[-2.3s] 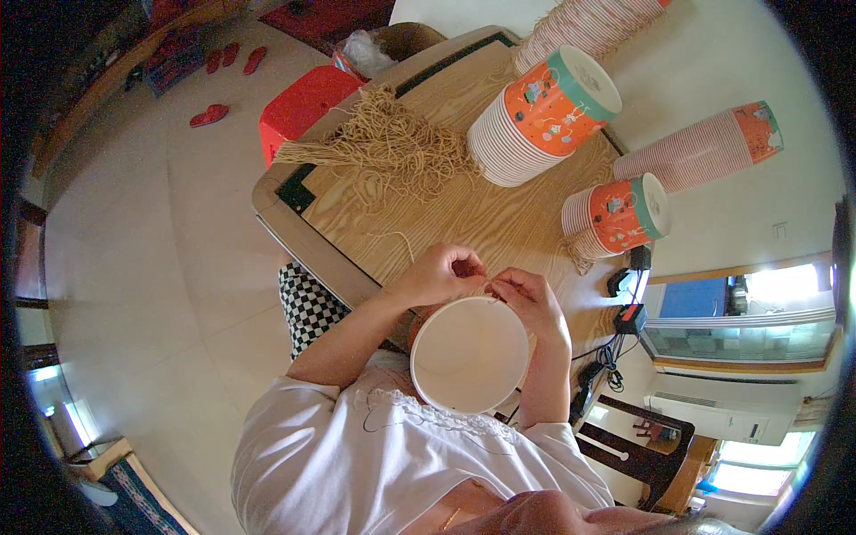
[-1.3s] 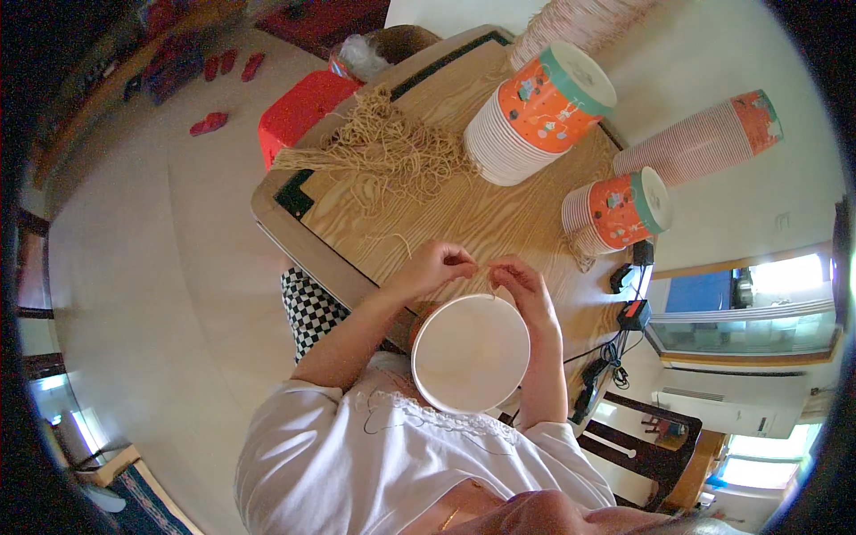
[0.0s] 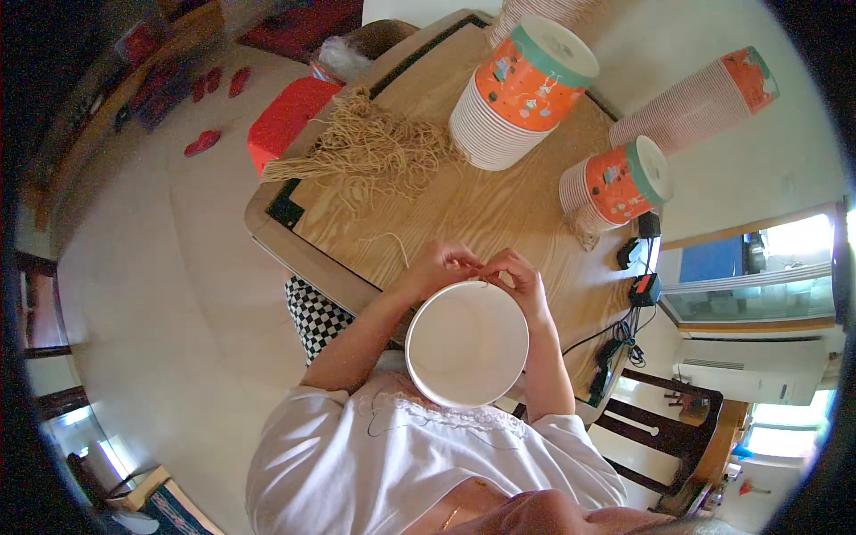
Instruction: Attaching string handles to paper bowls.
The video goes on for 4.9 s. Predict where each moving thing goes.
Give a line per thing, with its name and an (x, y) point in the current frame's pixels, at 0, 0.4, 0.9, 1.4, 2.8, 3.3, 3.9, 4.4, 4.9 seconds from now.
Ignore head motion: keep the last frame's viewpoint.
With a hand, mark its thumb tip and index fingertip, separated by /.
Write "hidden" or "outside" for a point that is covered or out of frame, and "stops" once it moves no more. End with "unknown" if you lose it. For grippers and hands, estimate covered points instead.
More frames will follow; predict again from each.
orange paper bowl with white interior: (467, 342) (467, 344) (470, 344) (463, 353) (462, 352) (461, 352) (464, 338) (427, 327) (453, 290)
piece of tan twine: (480, 272) (481, 271) (481, 271) (476, 281) (486, 331) (486, 330) (424, 258) (443, 267) (469, 279)
left hand: (481, 271)/(479, 266) (479, 269)/(480, 267) (478, 268)/(478, 267) (472, 281)/(468, 278) (470, 333)/(468, 320) (471, 334)/(471, 320) (426, 310)/(405, 283) (452, 269)/(459, 265) (515, 297)/(535, 274)
right hand: (483, 281)/(484, 272) (484, 280)/(489, 269) (483, 279)/(487, 271) (483, 297)/(484, 292) (503, 332)/(503, 323) (506, 327)/(504, 319) (517, 291)/(515, 286) (543, 296)/(541, 291) (580, 315)/(584, 310)

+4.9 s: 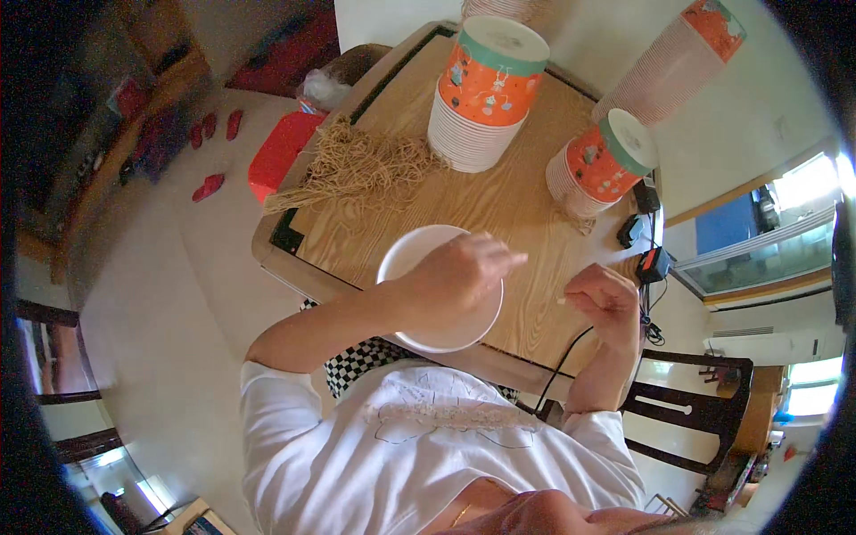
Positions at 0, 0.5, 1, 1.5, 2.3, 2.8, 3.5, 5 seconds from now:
orange paper bowl with white interior: (439, 289) (445, 290) (435, 265) stops
piece of tan twine: (454, 276) (483, 285) (476, 292) (488, 276) (499, 268) (502, 266) (503, 266) (510, 261)
left hand: (498, 287)/(515, 262) (446, 296)/(445, 288) (467, 292)/(485, 255) (476, 272)/(470, 269) (487, 268)/(486, 270) (491, 270)/(492, 268) (497, 269)/(496, 270) (504, 268)/(502, 264)
right hand: (568, 295)/(571, 290) (531, 291)/(533, 283) (485, 300)/(483, 293) (506, 284)/(506, 276) (503, 286)/(510, 268) (503, 277)/(511, 272) (506, 272)/(512, 267) (511, 266)/(513, 269)

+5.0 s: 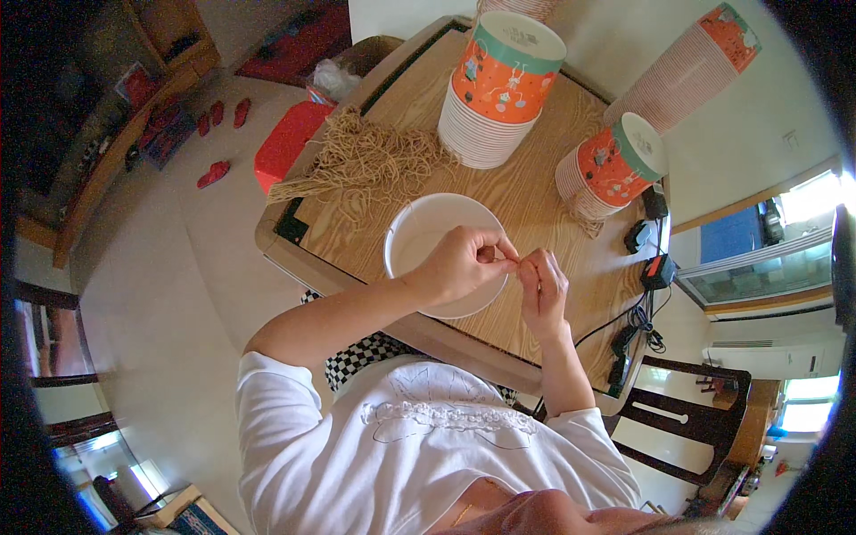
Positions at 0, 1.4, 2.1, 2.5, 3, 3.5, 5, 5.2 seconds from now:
piece of tan twine: (518, 261) (503, 273) (513, 260) (518, 260) (507, 259) (501, 271) (514, 262) (520, 275)
left hand: (511, 267)/(510, 264) (492, 273)/(492, 272) (511, 263)/(509, 266) (513, 266)/(510, 262) (492, 272)/(492, 269) (490, 270)/(488, 268) (505, 270)/(504, 267) (512, 275)/(504, 278)
right hand: (519, 266)/(521, 269) (507, 283)/(507, 272) (519, 270)/(521, 264) (522, 265)/(521, 269) (520, 265)/(519, 259) (512, 276)/(511, 268) (519, 276)/(523, 265) (514, 283)/(517, 272)

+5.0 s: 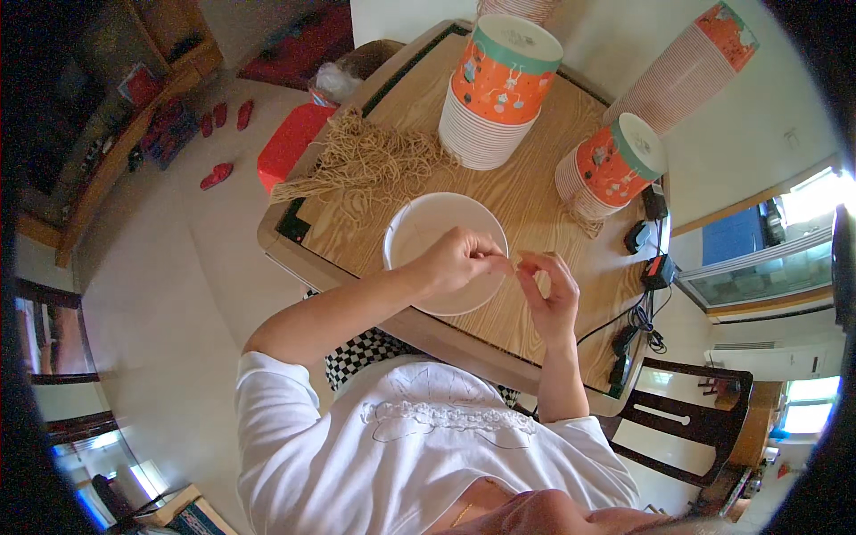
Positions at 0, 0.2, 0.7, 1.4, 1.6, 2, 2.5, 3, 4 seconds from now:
left hand: (504, 268)/(503, 265) (511, 273)/(503, 276) (511, 267)/(509, 265) (512, 264)/(510, 267) (511, 262)/(509, 263) (503, 265)/(501, 262) (490, 270)/(485, 268) (491, 271)/(486, 267) (494, 256)/(502, 244)
right hand: (518, 273)/(522, 263) (514, 280)/(516, 269) (519, 269)/(517, 272) (519, 266)/(524, 264) (522, 263)/(523, 265) (527, 259)/(522, 269) (512, 270)/(510, 262) (508, 277)/(509, 268) (507, 281)/(508, 274)

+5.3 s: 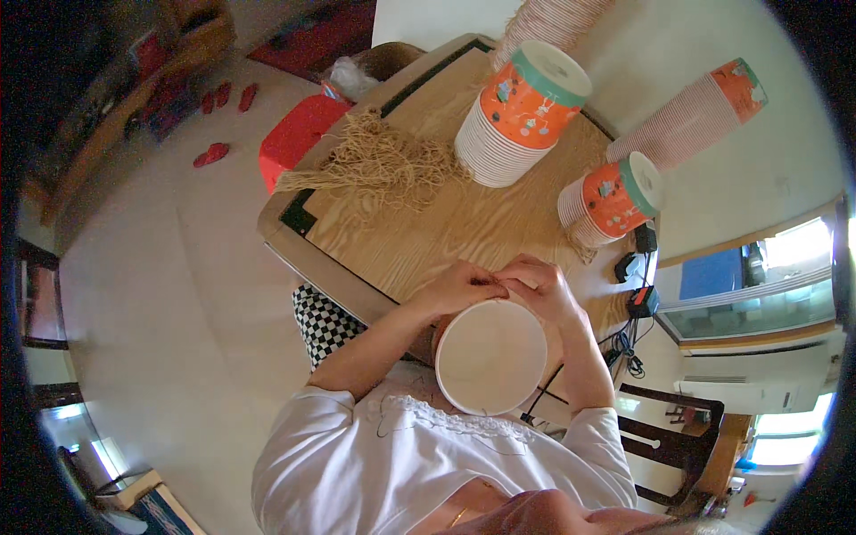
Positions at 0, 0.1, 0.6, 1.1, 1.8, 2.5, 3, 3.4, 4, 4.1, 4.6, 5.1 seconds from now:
piece of tan twine: (498, 281) (498, 282) (503, 287) (506, 287) (509, 287) (513, 285) (513, 287) (513, 289) (503, 294) (503, 294) (492, 301) (491, 300)
left hand: (502, 295)/(501, 294) (504, 295)/(503, 295) (508, 294)/(503, 294) (507, 291)/(507, 292) (506, 297)/(502, 295) (508, 293)/(506, 290) (507, 294)/(504, 292) (511, 296)/(506, 294) (498, 298)/(495, 293) (494, 303)/(494, 298) (477, 310)/(475, 305) (478, 303)/(480, 298)
right hand: (507, 284)/(500, 275) (509, 283)/(503, 275) (505, 277)/(513, 284) (510, 285)/(501, 273) (510, 287)/(512, 283) (517, 281)/(516, 277) (513, 282)/(516, 284) (516, 279)/(516, 292) (511, 286)/(510, 289) (511, 285)/(510, 288) (507, 288)/(506, 292) (504, 289)/(503, 292)

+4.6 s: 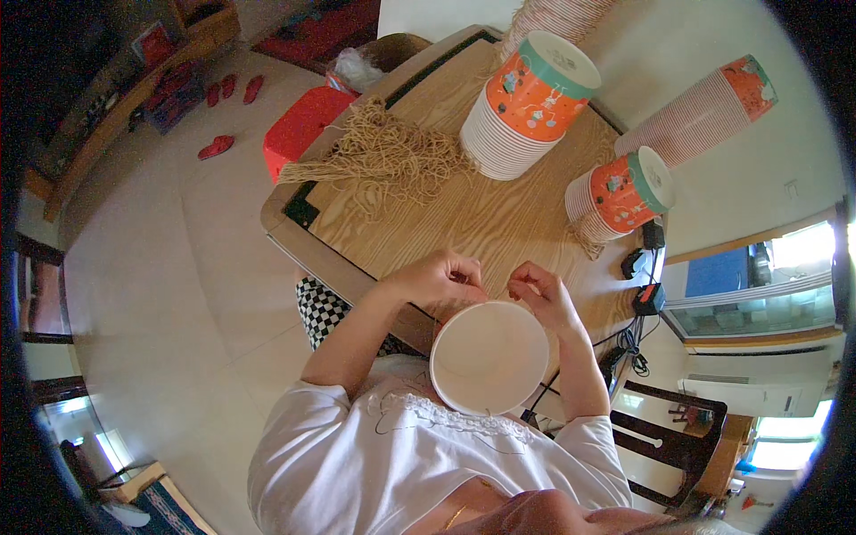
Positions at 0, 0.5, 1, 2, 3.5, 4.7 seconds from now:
piece of tan twine: (496, 296) (496, 295) (500, 292) (503, 292) (498, 286) (511, 282)
left hand: (481, 305)/(479, 299) (482, 298)/(485, 293) (486, 298)/(498, 290) (487, 294)/(483, 295) (487, 291)/(491, 288) (498, 295)/(505, 289)

